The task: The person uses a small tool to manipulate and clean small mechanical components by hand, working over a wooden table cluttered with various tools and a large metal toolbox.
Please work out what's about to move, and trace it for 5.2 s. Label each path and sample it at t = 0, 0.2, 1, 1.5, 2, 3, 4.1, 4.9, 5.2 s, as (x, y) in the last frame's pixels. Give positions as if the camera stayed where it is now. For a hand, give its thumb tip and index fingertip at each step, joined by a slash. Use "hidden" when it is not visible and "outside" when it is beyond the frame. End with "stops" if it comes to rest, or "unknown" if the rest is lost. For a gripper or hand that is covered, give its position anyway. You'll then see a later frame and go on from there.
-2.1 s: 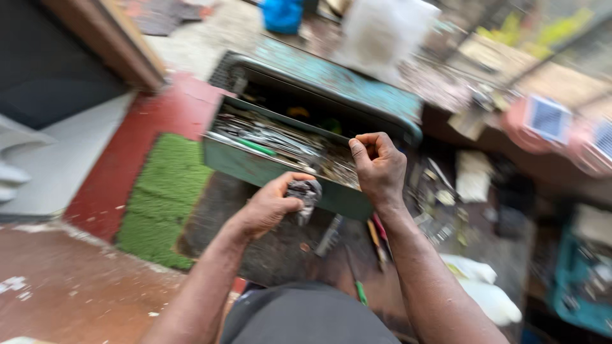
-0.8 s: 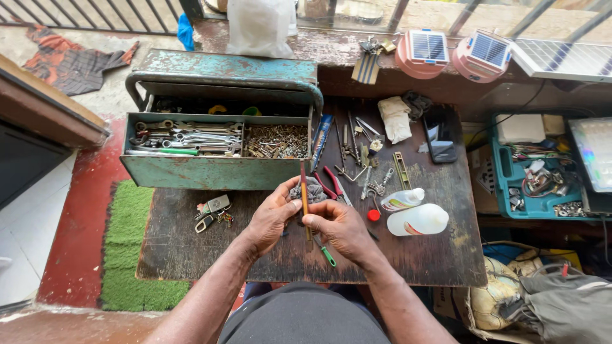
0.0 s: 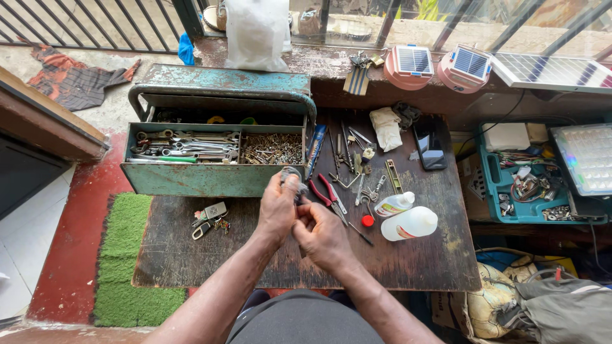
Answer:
grey cleaning rag: (295, 182) (306, 178) (293, 172) (306, 190) (322, 215) (283, 186) stops
small paintbrush with red and orange handle: (296, 200) (296, 201) (293, 190) (297, 159) (323, 176) (323, 186) (298, 190) stops
left hand: (293, 174)/(296, 170) (281, 158)/(296, 169) (279, 154)/(292, 161) (303, 168)/(314, 183) (322, 192)/(330, 210) (286, 182)/(293, 179) (288, 185)/(293, 182) (289, 184)/(295, 181) (285, 180)/(288, 183)
right hand: (296, 224)/(298, 219) (296, 216)/(297, 213) (295, 204)/(298, 197) (325, 171)/(326, 186) (329, 148)/(324, 166) (357, 180)/(348, 182) (308, 202)/(303, 199) (314, 193)/(304, 212) (302, 198)/(302, 194)

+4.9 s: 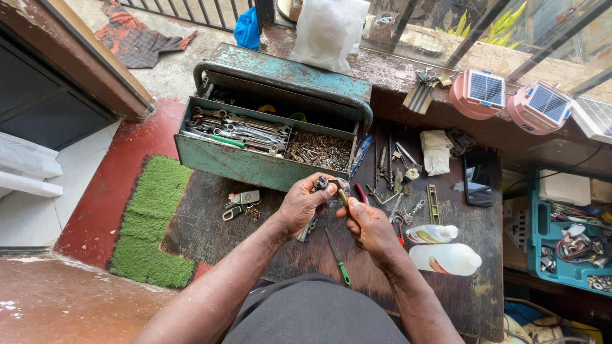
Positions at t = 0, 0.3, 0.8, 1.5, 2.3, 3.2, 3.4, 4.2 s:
right hand: (356, 202)/(341, 218) (343, 204)/(343, 200) (350, 205)/(347, 208) (347, 209)/(356, 205) (355, 208)/(341, 209) (347, 206)/(352, 196) (348, 205)/(350, 198) (347, 208)/(352, 205)

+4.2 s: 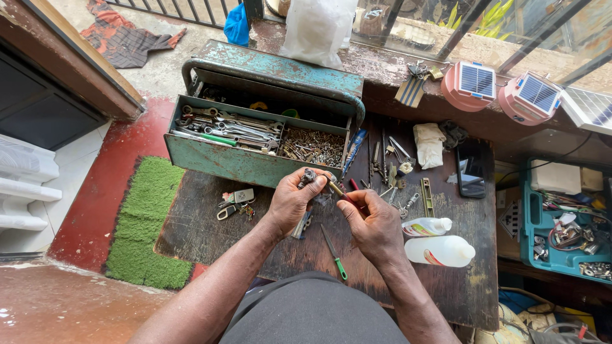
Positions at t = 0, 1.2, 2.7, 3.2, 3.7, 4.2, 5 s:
grey cleaning rag: (311, 181) (318, 193) (320, 185) (316, 189) (302, 197) (300, 198) (319, 212)
small paintbrush with red and orange handle: (344, 197) (374, 190) (397, 188) (385, 191) (371, 221) (355, 220) (382, 222)
left hand: (322, 179)/(327, 177) (322, 189)/(328, 180) (338, 186)/(339, 180) (331, 190)/(330, 187) (312, 197)/(313, 189) (308, 194)/(310, 187) (332, 220)/(333, 212)
right hand: (342, 205)/(347, 202) (385, 186)/(370, 181) (400, 177)/(386, 183) (361, 198)/(364, 186) (346, 219)/(346, 214) (341, 215)/(340, 210) (359, 220)/(359, 213)

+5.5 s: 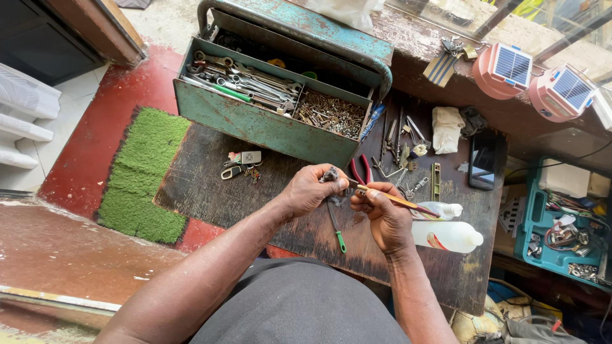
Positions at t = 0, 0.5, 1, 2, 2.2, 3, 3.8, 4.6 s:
grey cleaning rag: (332, 180) (330, 174) (332, 175) (333, 175) (332, 175) (321, 170) (325, 182) (331, 192)
small paintbrush with red and orange handle: (394, 199) (397, 194) (397, 192) (397, 186) (397, 186) (353, 185) (313, 203) (313, 201)
thin metal pick tool: hidden hidden hidden hidden hidden hidden (385, 221) (344, 184)
left hand: (345, 184)/(346, 184) (347, 183)/(349, 177) (349, 183)/(350, 178) (349, 181)/(350, 176) (348, 181)/(351, 172) (314, 161)/(320, 163) (307, 159)/(318, 168) (323, 163)/(333, 179)
right hand: (373, 194)/(370, 187) (377, 188)/(373, 183) (379, 183)/(372, 182) (390, 177)/(372, 182) (390, 178)/(370, 184) (338, 224)/(348, 222) (385, 232)/(390, 229) (353, 189)/(351, 186)

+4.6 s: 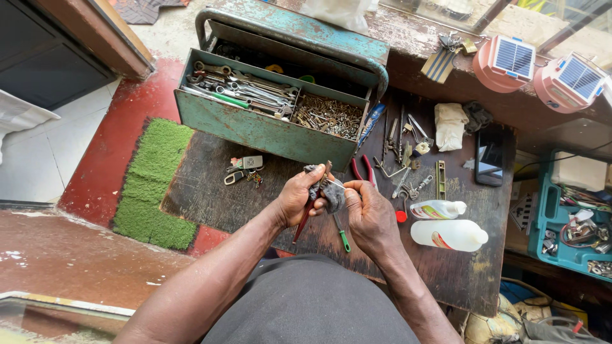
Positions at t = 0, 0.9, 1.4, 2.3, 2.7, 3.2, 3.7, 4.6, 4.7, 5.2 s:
grey cleaning rag: (329, 193) (328, 193) (329, 194) (325, 188) (327, 187) (326, 176) stops
right hand: (348, 190)/(347, 187) (350, 189)/(346, 192) (348, 189)/(348, 192) (337, 190)/(337, 188) (344, 186)/(344, 189) (344, 182)/(332, 191) (341, 182)/(335, 185) stops

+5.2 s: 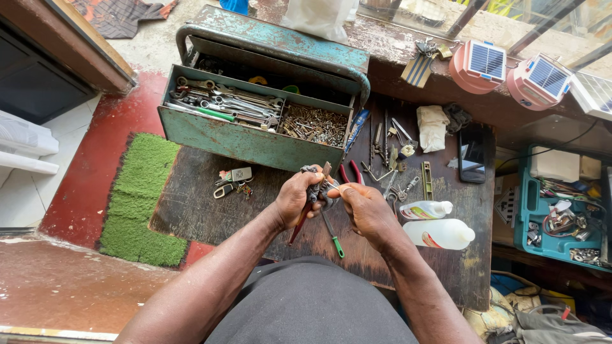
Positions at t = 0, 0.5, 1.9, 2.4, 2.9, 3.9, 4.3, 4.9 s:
grey cleaning rag: (318, 188) (318, 188) (325, 185) (337, 179) (335, 179) (334, 181) (327, 189) (326, 190)
small paintbrush with red and orange handle: (307, 205) (308, 207) (343, 184) (350, 181) (349, 179) (351, 185) (341, 187) (316, 212)
thin metal pick tool: (334, 185) (343, 183) (365, 167) hidden hidden hidden hidden (356, 179)
left hand: (318, 174)/(325, 181) (319, 186)/(330, 185) (342, 188)/(340, 192) (351, 186)/(343, 189) (349, 188)/(342, 185) (350, 187)/(347, 189) (344, 184)/(350, 186) (332, 179)/(339, 189)
right hand: (345, 189)/(330, 198) (356, 190)/(340, 195) (362, 176)/(352, 181) (370, 173)/(361, 178) (365, 178)/(356, 175) (365, 181)/(354, 179) (358, 185)/(353, 175) (363, 192)/(359, 181)

